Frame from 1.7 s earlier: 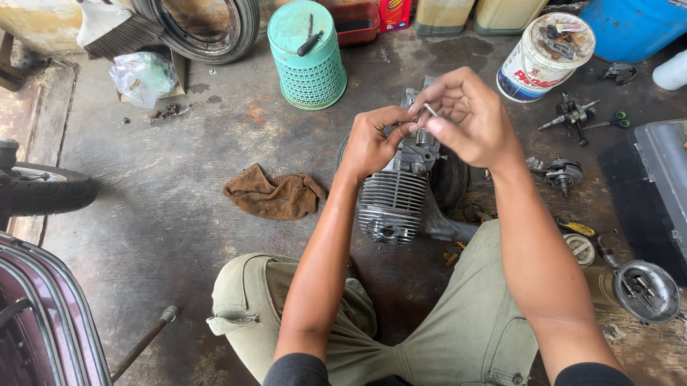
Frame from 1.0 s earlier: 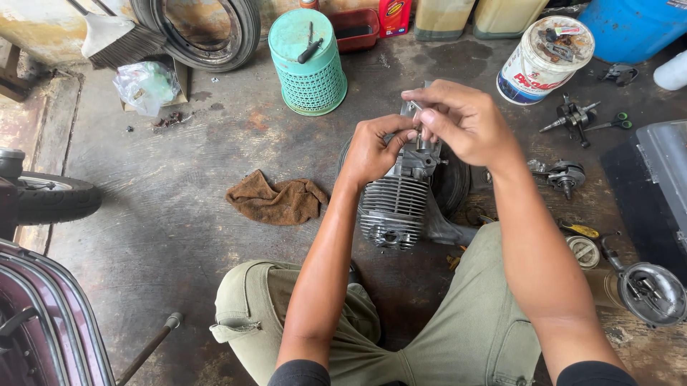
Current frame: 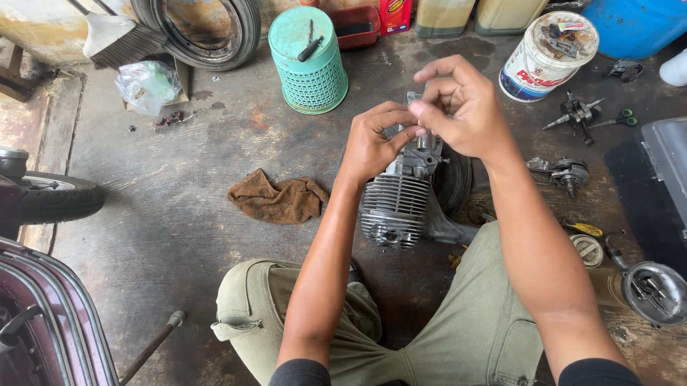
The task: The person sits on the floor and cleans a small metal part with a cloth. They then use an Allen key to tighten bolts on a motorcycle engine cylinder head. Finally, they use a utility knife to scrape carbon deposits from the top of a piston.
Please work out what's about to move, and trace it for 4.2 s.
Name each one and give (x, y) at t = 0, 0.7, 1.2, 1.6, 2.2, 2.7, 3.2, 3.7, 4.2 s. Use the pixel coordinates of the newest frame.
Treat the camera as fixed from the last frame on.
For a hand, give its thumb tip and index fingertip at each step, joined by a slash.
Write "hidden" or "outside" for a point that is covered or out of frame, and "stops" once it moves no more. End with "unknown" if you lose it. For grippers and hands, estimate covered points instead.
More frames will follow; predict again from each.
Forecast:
left hand: (422, 132)/(420, 120) (411, 130)/(416, 125) (414, 133)/(418, 121) (411, 131)/(419, 115) (409, 136)/(417, 126) (413, 136)/(418, 125) (411, 137)/(416, 131) stops
right hand: (417, 113)/(422, 80) (426, 131)/(427, 104) (413, 117)/(415, 90) (427, 126)/(431, 93) (421, 118)/(424, 94) (427, 128)/(426, 92) (406, 106)/(405, 83) (408, 106)/(430, 119) (418, 91)/(438, 116)

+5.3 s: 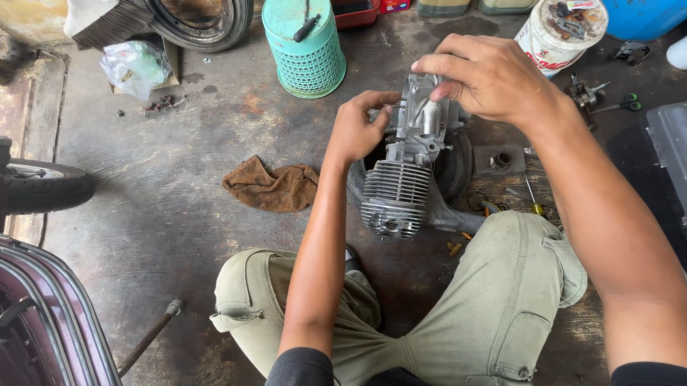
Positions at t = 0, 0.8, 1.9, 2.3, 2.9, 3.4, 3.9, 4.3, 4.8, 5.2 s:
silver Allen key: (425, 101) (427, 102) (425, 100) (422, 99) (422, 90) (492, 155) (455, 159) (460, 128) (467, 187) (452, 199)
grey engine with finned cylinder: (411, 166) (411, 166) (411, 166) (411, 166) (411, 166) (431, 157) (416, 141) (419, 144) (441, 120) (434, 121)
left hand: (389, 113)/(400, 99) (394, 131)/(402, 117) (383, 132)/(400, 113) (382, 128)/(400, 111) (387, 118)/(399, 112) (447, 118)/(398, 92) (434, 107)/(391, 85) (435, 107)/(394, 89) (447, 84)/(429, 51) (456, 82)/(447, 59)
right hand: (432, 91)/(419, 65) (432, 93)/(448, 80) (431, 78)/(459, 95) (429, 77)/(452, 98) (434, 62)/(455, 82) (513, 86)/(511, 92) (456, 114)/(454, 118) (446, 125)/(456, 124) (475, 143)/(485, 151) (466, 161)/(474, 168)

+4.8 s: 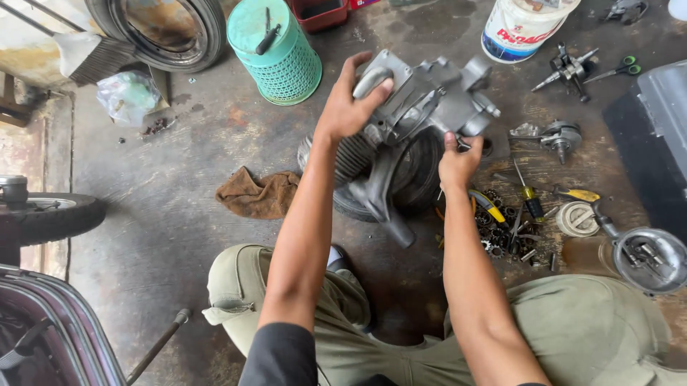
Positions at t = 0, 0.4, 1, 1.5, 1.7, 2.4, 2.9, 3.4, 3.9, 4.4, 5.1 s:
silver Allen key: (445, 182) (433, 195) (447, 168) (417, 179) (409, 165) (404, 162) (402, 160) (412, 161) (405, 159) (403, 161) (399, 167)
grey engine with finned cylinder: (395, 123) (394, 123) (389, 125) (390, 131) (387, 133) (379, 130) (381, 128) (386, 125) (384, 123) (385, 125) (385, 129)
left hand: (388, 89)/(369, 55) (403, 82)/(395, 58) (374, 61)/(370, 60) (401, 78)/(395, 77) (395, 75)/(392, 75) (286, 116)/(280, 121) (307, 118)/(295, 122) (306, 115)/(295, 120) (305, 114)/(295, 119) (308, 113)/(297, 118) (360, 114)/(333, 74)
right hand: (448, 136)/(460, 143) (443, 155)/(453, 161) (440, 151)/(448, 163) (433, 115)/(420, 123) (426, 117)/(422, 116) (419, 110)/(422, 125) (422, 107)/(426, 127) (440, 108)/(412, 113) (437, 107)/(408, 111) (439, 106)/(407, 109) (411, 121)/(408, 118)

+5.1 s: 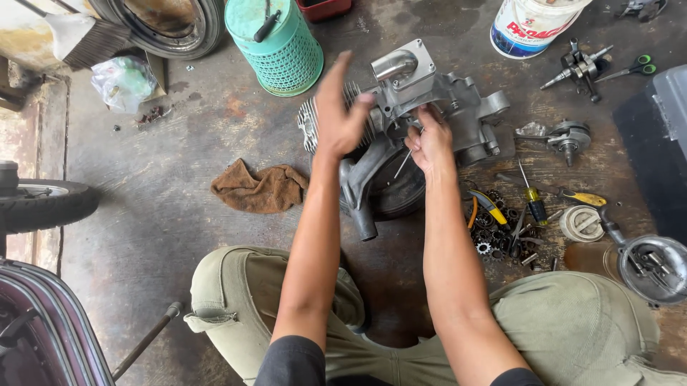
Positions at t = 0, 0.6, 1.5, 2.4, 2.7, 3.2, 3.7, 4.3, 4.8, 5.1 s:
silver Allen key: (408, 157) (416, 128) (419, 124) (417, 149) (411, 148) stops
left hand: (369, 99)/(342, 56) (418, 80)/(379, 55) (420, 75)/(382, 52) (422, 75)/(386, 54) (421, 76)/(386, 52) stops
right hand: (423, 109)/(420, 105) (424, 102)/(418, 102) (409, 119)/(408, 110) (411, 110)/(407, 104) stops

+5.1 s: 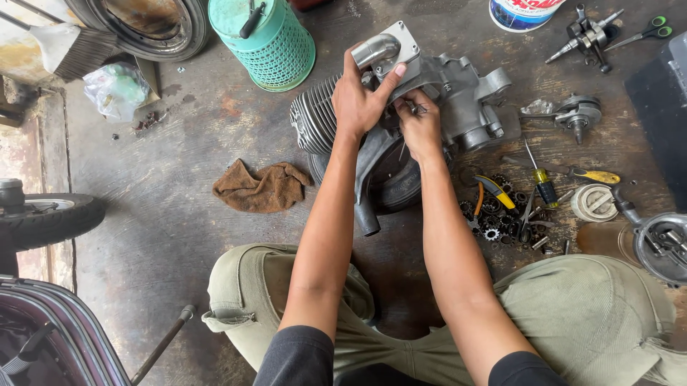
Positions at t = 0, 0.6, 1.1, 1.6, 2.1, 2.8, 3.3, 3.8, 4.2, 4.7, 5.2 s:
silver Allen key: (404, 145) (406, 147) (403, 145) (402, 129) (397, 135) (396, 132) (394, 131) (396, 136) (398, 140) stops
right hand: (398, 105)/(396, 100) (395, 103)/(392, 97) (398, 106)/(394, 101) (411, 95)/(408, 91) (406, 96)/(408, 91) (403, 96)/(406, 90) (403, 94)/(405, 90) (400, 101)/(402, 91) (397, 99)/(399, 93) (394, 104)/(393, 94) (395, 99)/(396, 93)

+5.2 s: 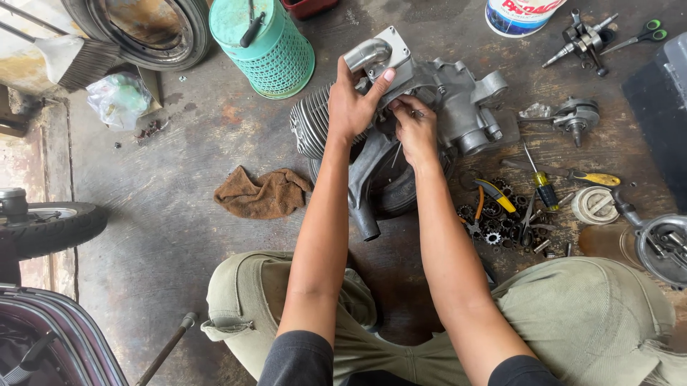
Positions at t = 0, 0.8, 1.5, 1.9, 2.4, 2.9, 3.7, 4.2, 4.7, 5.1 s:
silver Allen key: (399, 148) (401, 160) (458, 245) (417, 239) (407, 264) stops
grey engine with finned cylinder: (388, 108) (388, 108) (391, 115) (386, 116) (385, 117) (393, 121) (394, 118) (398, 117) (371, 124) (368, 140)
left hand: (393, 74)/(364, 55) (394, 88)/(365, 58) (405, 85)/(370, 53) (406, 84)/(369, 56) (404, 87)/(372, 57) (403, 96)/(380, 61) (391, 95)/(381, 57) (383, 93)/(365, 60) (356, 98)/(332, 93) (349, 99)/(329, 115)
right hand: (394, 103)/(394, 97) (395, 112)/(392, 103) (468, 175)/(456, 183) (436, 210)/(434, 208) (463, 189)/(464, 186) (409, 133)/(415, 113) (373, 108)/(406, 96) (372, 116)/(395, 99) (351, 118)/(360, 103) (360, 116)/(362, 102)

